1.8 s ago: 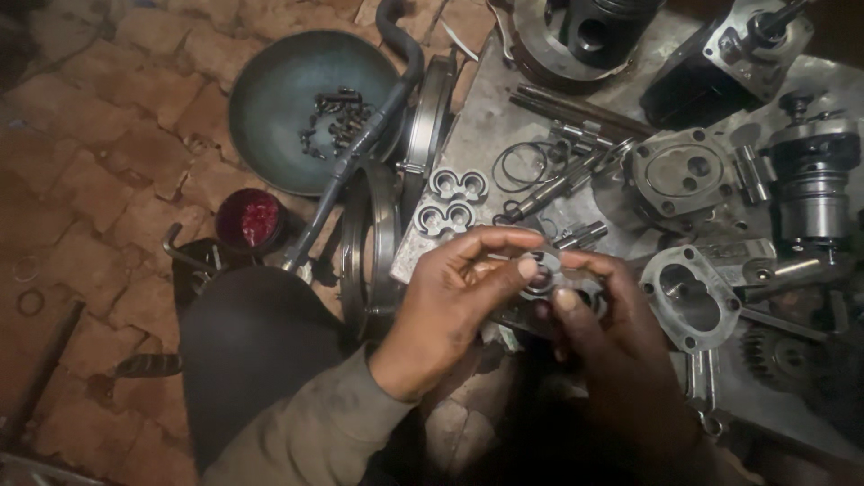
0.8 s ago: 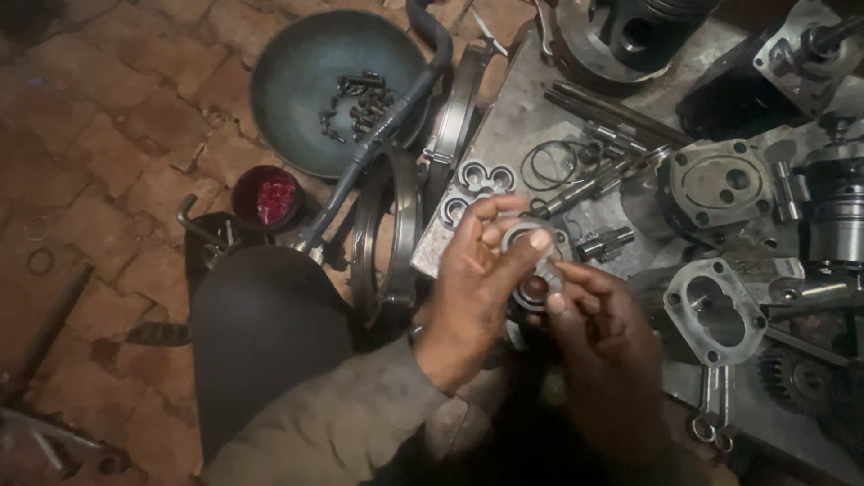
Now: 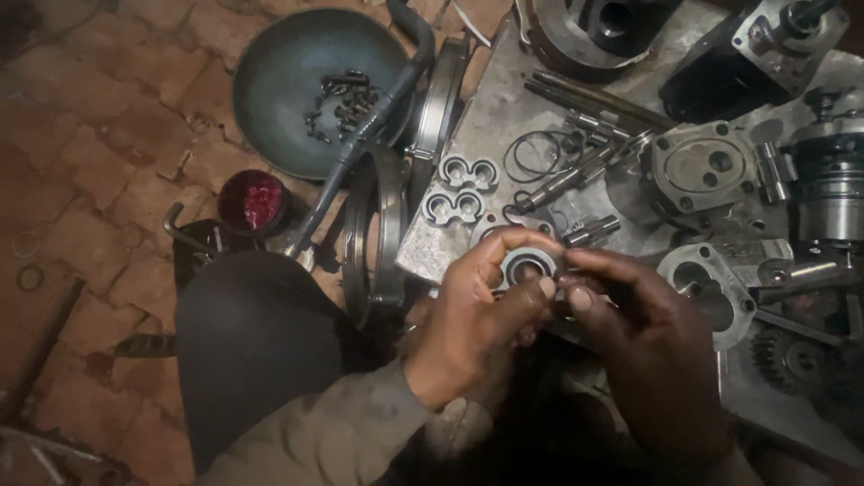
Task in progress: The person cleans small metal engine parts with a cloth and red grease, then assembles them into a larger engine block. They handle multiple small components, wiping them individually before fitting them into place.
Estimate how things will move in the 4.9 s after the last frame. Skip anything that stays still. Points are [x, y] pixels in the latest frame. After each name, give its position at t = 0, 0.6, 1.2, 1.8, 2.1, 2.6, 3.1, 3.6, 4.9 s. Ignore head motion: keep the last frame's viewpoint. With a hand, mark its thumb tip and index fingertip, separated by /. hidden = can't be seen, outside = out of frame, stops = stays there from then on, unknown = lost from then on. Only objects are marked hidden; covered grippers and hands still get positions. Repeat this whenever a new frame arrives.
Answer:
figure-eight metal bushing block: [529, 279] [531, 293] [533, 298] [534, 305] [536, 308] [536, 307] [537, 308] [531, 306] [539, 295]
left hand: [546, 285]/[555, 252] [551, 297]/[561, 270] [562, 315]/[555, 275] [565, 318]/[566, 287] [554, 323]/[560, 287] [561, 318]/[563, 288] [566, 322]/[564, 288] [550, 296]/[562, 276] [555, 312]/[554, 262]
right hand: [577, 299]/[574, 260] [573, 306]/[573, 275] [580, 318]/[576, 293] [574, 319]/[572, 305] [577, 321]/[578, 301] [575, 324]/[574, 306] [582, 326]/[576, 302] [577, 321]/[573, 288] [570, 310]/[585, 303]

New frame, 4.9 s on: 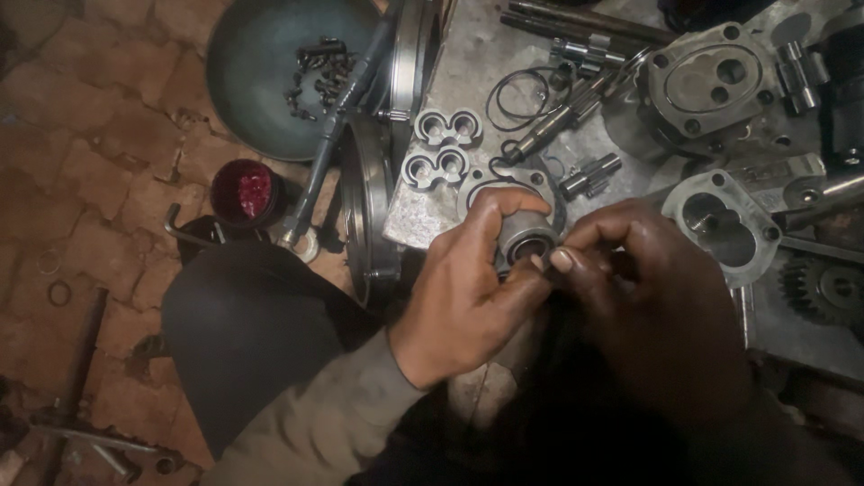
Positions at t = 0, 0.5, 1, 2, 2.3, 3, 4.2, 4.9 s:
figure-eight metal bushing block: [525, 248] [526, 259] [522, 256] [516, 248] [516, 249] [516, 266] [526, 265] [532, 261]
left hand: [542, 264]/[537, 210] [526, 270]/[538, 220] [531, 261]/[533, 219] [519, 229]/[531, 213] [521, 231]/[536, 214] [491, 195]/[549, 210] [514, 196]/[567, 202] [464, 185]/[560, 186]
right hand: [562, 261]/[578, 251] [553, 275]/[545, 238] [555, 283]/[545, 245] [542, 255]/[524, 240] [545, 248]/[529, 244] [551, 228]/[535, 242] [538, 236]/[530, 223] [499, 290]/[523, 225]

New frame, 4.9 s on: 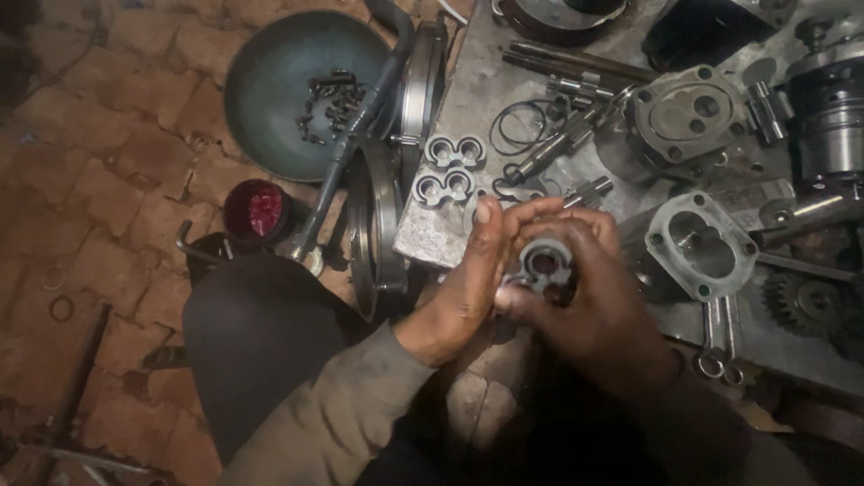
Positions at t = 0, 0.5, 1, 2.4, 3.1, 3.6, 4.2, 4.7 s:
figure-eight metal bushing block: [535, 274] [571, 243] [579, 199] [460, 198] stops
figure-eight metal bushing block: hidden hidden [586, 268] [586, 268] [479, 236] [486, 213] [503, 228] [526, 252]
thin blue seal: hidden hidden hidden hidden hidden hidden [586, 209] [527, 248]
left hand: [475, 203]/[558, 208] [555, 258]/[565, 224] [535, 284]/[501, 181] [482, 221]/[459, 179] [464, 240]/[514, 222] [483, 241]/[494, 211] [516, 249]/[509, 216] [525, 251]/[541, 241]
right hand: [503, 302]/[524, 242] [598, 244]/[576, 246] [614, 185]/[590, 209] [592, 288]/[603, 249] [575, 224]/[571, 186] [568, 197]/[577, 190] [615, 205]/[608, 209] [561, 294]/[562, 266]

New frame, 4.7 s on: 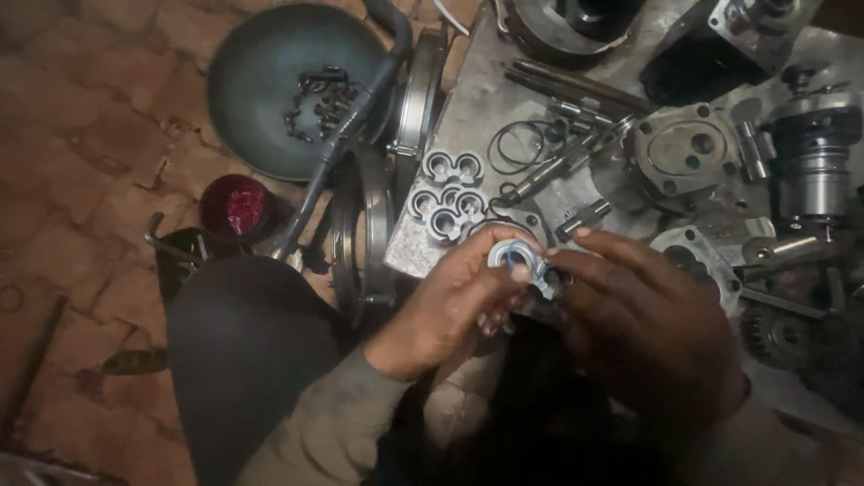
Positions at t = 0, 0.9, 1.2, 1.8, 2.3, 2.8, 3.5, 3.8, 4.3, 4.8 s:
figure-eight metal bushing block: [524, 269] [528, 287] [531, 283] [519, 277] [532, 273] [482, 226] [456, 206] [476, 210] [503, 231] [525, 252]
black rubber seal: [504, 196] [504, 196] [504, 196] [504, 196] [504, 196] [504, 196] [508, 200] [498, 235] [501, 247] [526, 249]
thin blue seal: [527, 266] [531, 282] [533, 278] [521, 269] [532, 268] [482, 222] [454, 203] [472, 206] [500, 224] [515, 246]
left hand: [525, 269]/[539, 259] [515, 262]/[533, 267] [513, 261]/[535, 267] [520, 271]/[525, 253] [495, 254]/[538, 240] [449, 229]/[475, 206] [468, 251]/[450, 192] [459, 238]/[463, 196] [473, 227]/[498, 212] [523, 270]/[524, 235]
right hand: [559, 314]/[562, 286] [556, 296]/[560, 271] [569, 290]/[564, 265] [558, 299]/[554, 261] [566, 289]/[563, 247] [580, 207]/[581, 193] [511, 185]/[518, 186] [510, 237]/[522, 227] [521, 262]/[521, 257] [562, 244]/[572, 239]

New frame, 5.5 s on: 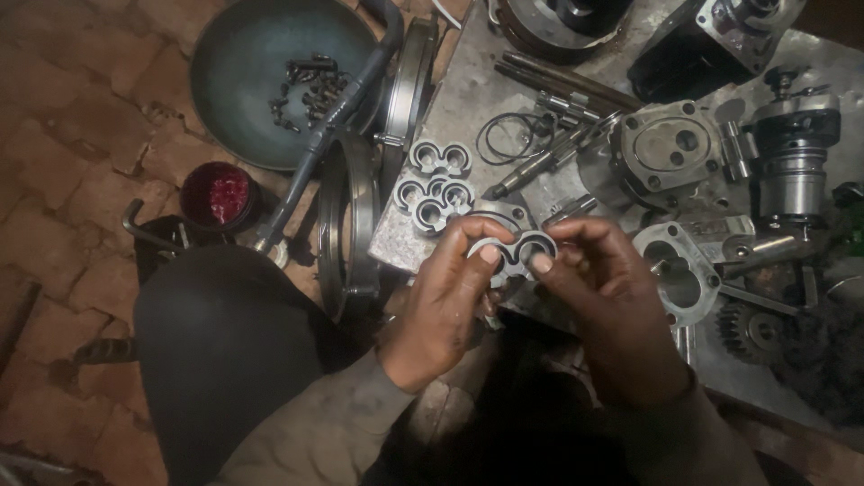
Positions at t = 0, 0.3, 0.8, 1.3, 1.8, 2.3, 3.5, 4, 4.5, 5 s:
figure-eight metal bushing block: [513, 257] [508, 265] [512, 273] [503, 264] [505, 265] [532, 266] [580, 229] [561, 233] [596, 216] [618, 239]
black rubber seal: [513, 248] [505, 255] [506, 261] [506, 255] [509, 256] [540, 259] [583, 221] [564, 234] [607, 225] [641, 227]
left hand: [491, 250]/[509, 244] [518, 270]/[508, 244] [519, 270]/[514, 255] [500, 258]/[497, 249] [507, 263]/[502, 247] [504, 262]/[520, 243] [441, 203]/[405, 131] [151, 405]/[92, 351] [506, 294]/[537, 181] [523, 303]/[528, 202]
right hand: [540, 267]/[549, 238] [541, 260]/[547, 246] [551, 265]/[560, 258] [547, 273]/[556, 255] [546, 269]/[545, 258] [534, 272]/[545, 236] [617, 228]/[597, 226] [590, 231]/[578, 223] [637, 218]/[618, 219] [662, 235]/[644, 232]

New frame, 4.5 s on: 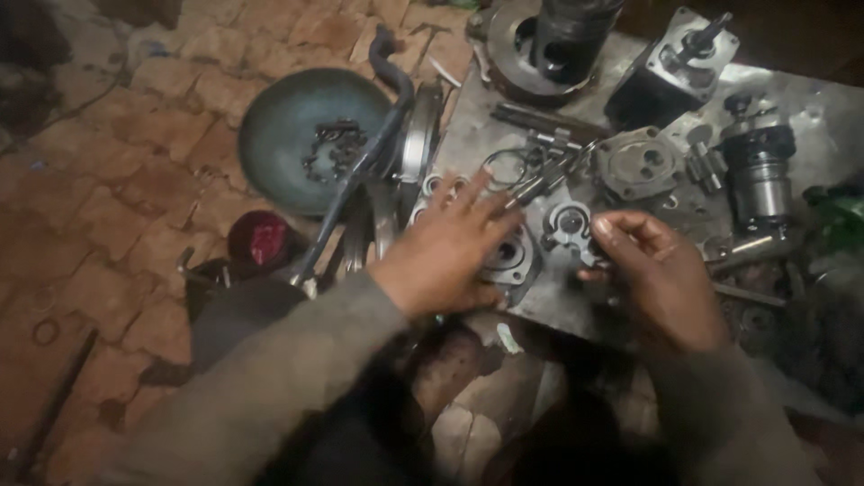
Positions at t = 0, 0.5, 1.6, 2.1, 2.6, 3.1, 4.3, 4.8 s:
figure-eight metal bushing block: [575, 232] [599, 247] [548, 257] [524, 250] [528, 257] stops
black rubber seal: [571, 224] [595, 240] hidden hidden hidden hidden hidden hidden
long steel gear shaft: [543, 184] [543, 184] [543, 184] [543, 184] [562, 175] [590, 156] [640, 255] [673, 259]
dark grey rag: [821, 331] [821, 331] [821, 331] [821, 331] [831, 349] outside [784, 204] [764, 240]
left hand: [503, 296]/[520, 201] [522, 311]/[520, 225] [484, 205]/[477, 181] [527, 208]/[503, 190] [542, 169]/[513, 199] [563, 183]/[558, 212] [616, 313]/[586, 302] [619, 321]/[614, 325]
right hand: [602, 226]/[589, 230] [626, 241]/[614, 242] [556, 270]/[566, 265] [521, 285]/[529, 264] [788, 337]/outside outside [732, 227]/[718, 199] [731, 242]/[699, 201]

